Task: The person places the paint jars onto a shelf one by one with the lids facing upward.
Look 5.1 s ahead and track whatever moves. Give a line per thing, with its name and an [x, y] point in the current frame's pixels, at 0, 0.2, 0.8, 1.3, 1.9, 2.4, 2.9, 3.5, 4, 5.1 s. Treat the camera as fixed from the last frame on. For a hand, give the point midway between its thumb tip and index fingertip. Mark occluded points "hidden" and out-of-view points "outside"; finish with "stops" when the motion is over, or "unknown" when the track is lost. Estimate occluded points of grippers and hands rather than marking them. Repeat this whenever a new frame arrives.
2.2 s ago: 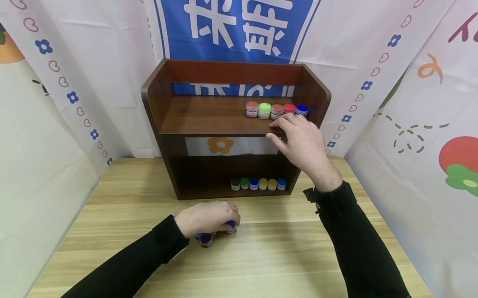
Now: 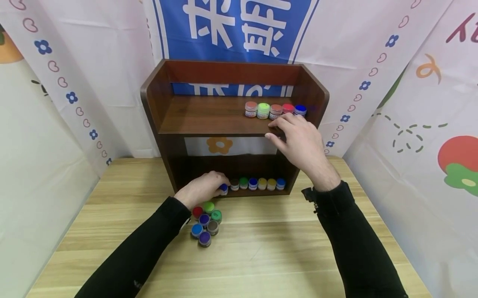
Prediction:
lime-lidded paint jar: [209, 209] [209, 209] [209, 209] [209, 209] [209, 209] [209, 208] [210, 205] [212, 195] [212, 189] [215, 187]
left hand: [221, 191] [221, 190] [222, 188] [217, 195] [208, 209] [207, 209] [207, 208] [210, 197] [210, 190] [210, 189]

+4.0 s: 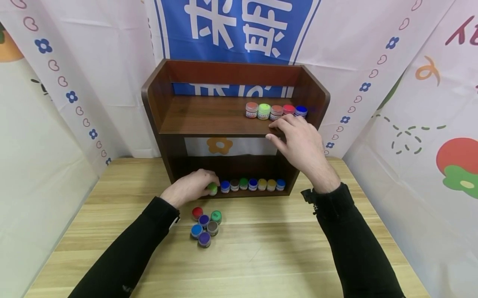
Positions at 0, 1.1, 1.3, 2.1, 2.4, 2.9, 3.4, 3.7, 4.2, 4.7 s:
red-lidded paint jar: [197, 214] [197, 214] [197, 214] [197, 214] [197, 214] [198, 213] [199, 206] [199, 202] [202, 193] [204, 189]
left hand: [210, 190] [210, 189] [208, 192] [199, 208] [198, 212] [195, 217] [197, 211] [198, 206] [200, 194] [202, 188]

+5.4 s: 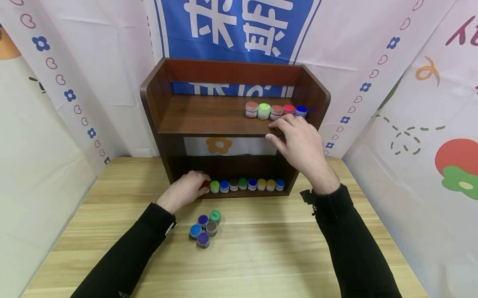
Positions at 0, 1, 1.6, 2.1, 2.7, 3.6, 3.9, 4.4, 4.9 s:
green-lidded paint jar: [215, 217] [215, 217] [216, 216] [216, 213] [208, 201] [200, 192] [197, 189] hidden hidden
left hand: [203, 186] [212, 205] [215, 219] [215, 216] [208, 202] [191, 189] [192, 191] [192, 189] [195, 198]

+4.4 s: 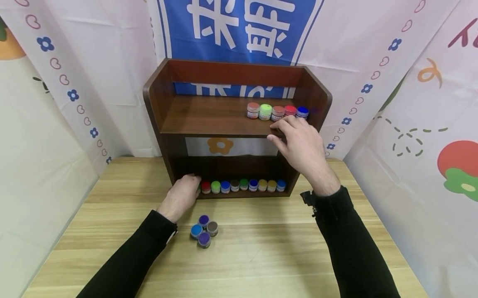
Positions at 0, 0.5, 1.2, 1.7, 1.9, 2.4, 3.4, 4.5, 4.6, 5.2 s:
purple-lidded paint jar: [204, 221] [204, 221] [205, 222] [205, 222] [205, 221] [206, 215] [205, 215] [217, 181] [217, 177] [220, 151]
left hand: [193, 189] [196, 198] [203, 219] [204, 220] [203, 220] [205, 215] [203, 217] [215, 179] [215, 175] [215, 149]

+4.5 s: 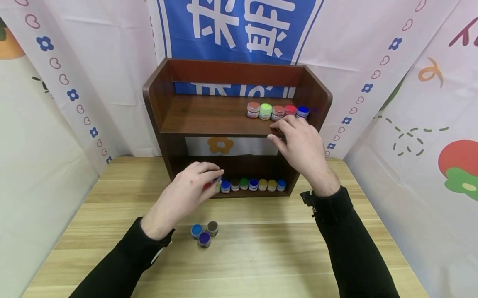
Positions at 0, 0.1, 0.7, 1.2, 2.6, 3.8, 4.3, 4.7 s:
purple-lidded paint jar: [217, 181] [217, 176] [221, 151] [225, 129] [226, 117] stops
left hand: [215, 179] [215, 175] [215, 148] [221, 126] [225, 131] [227, 200] [221, 221] [213, 230]

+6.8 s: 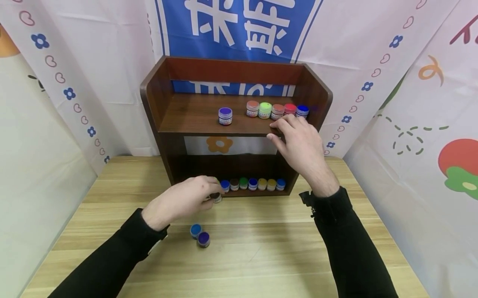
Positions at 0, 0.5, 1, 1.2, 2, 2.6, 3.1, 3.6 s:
brown-lidded paint jar: [215, 197] [214, 183] [214, 165] [214, 155] [209, 118] stops
left hand: [213, 201] [211, 184] [209, 168] [208, 157] [203, 116] [208, 114] [208, 112] [209, 126]

